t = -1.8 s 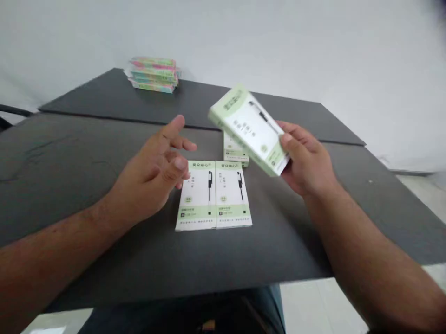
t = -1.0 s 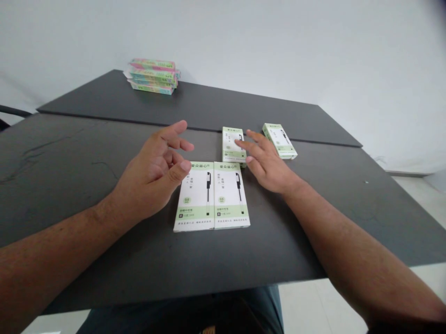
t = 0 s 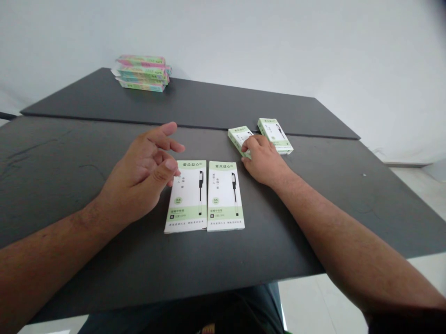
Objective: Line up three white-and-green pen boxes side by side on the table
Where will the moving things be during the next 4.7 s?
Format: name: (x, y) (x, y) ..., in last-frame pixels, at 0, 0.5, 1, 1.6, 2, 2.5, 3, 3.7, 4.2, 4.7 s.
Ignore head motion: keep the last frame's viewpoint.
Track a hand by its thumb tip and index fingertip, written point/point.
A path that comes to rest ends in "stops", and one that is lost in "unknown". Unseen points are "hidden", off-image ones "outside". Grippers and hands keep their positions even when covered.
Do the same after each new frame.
white-and-green pen box: (242, 141) (244, 143) (244, 145) (244, 146) (206, 159) (181, 157) (188, 162) (189, 165) (182, 161) (179, 151)
white-and-green pen box: (187, 195) (188, 192) (181, 182) (181, 180) (173, 185) stops
white-and-green pen box: (224, 195) (225, 193) (216, 180) (215, 178) (206, 190) stops
left hand: (178, 161)/(177, 130) (218, 246)/(239, 238) (206, 216)/(226, 219) (202, 208)/(222, 216) (177, 164)/(171, 124) (169, 147)/(163, 115) (173, 142)/(175, 128) (180, 152)/(178, 132) (176, 147)/(160, 131) (174, 146)/(151, 131)
right hand: (245, 158)/(239, 149) (246, 159)/(248, 139) (246, 161)/(248, 140) (249, 159)/(250, 138) (225, 188)/(217, 146) (231, 185)/(230, 139) (226, 193)/(219, 150) (236, 178)/(218, 153) (235, 177)/(218, 155) (234, 166)/(224, 149)

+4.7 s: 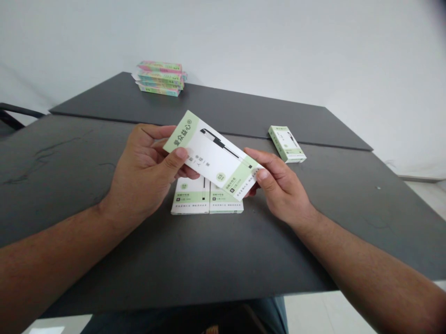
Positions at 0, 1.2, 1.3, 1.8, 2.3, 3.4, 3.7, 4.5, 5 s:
white-and-green pen box: (213, 155) (220, 151) (220, 151) (218, 153) (216, 155) (219, 169) (229, 188) (260, 168) (253, 181)
white-and-green pen box: (225, 195) (225, 195) (225, 195) (225, 195) (225, 195) (225, 195) (225, 195) (225, 195) (225, 181)
left hand: (196, 149)/(174, 133) (195, 148)/(178, 135) (195, 148)/(178, 135) (191, 141)/(178, 131) (192, 147)/(185, 120) (196, 151)/(187, 138) (215, 168)/(195, 156) (200, 171)/(198, 170) (206, 224)/(226, 190)
right hand: (253, 171)/(241, 154) (239, 205)/(245, 141) (239, 203)/(246, 141) (236, 212)/(243, 144) (234, 210)/(241, 143) (250, 189)/(236, 159) (239, 203)/(231, 148) (261, 165)/(262, 143) (254, 172)/(258, 148)

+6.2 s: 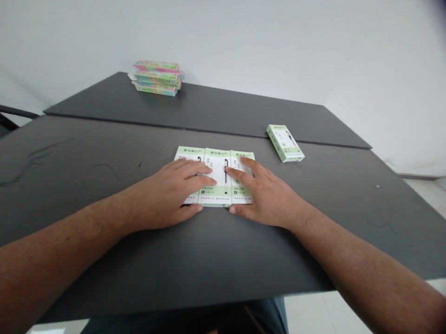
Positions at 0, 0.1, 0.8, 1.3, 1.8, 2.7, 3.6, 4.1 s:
right hand: (226, 213)/(226, 169) (226, 211)/(226, 169) (225, 209)/(224, 170) (226, 210)/(225, 172) (231, 208)/(224, 174) (225, 204)/(225, 169) (236, 180)/(235, 160) (278, 153)/(289, 137)

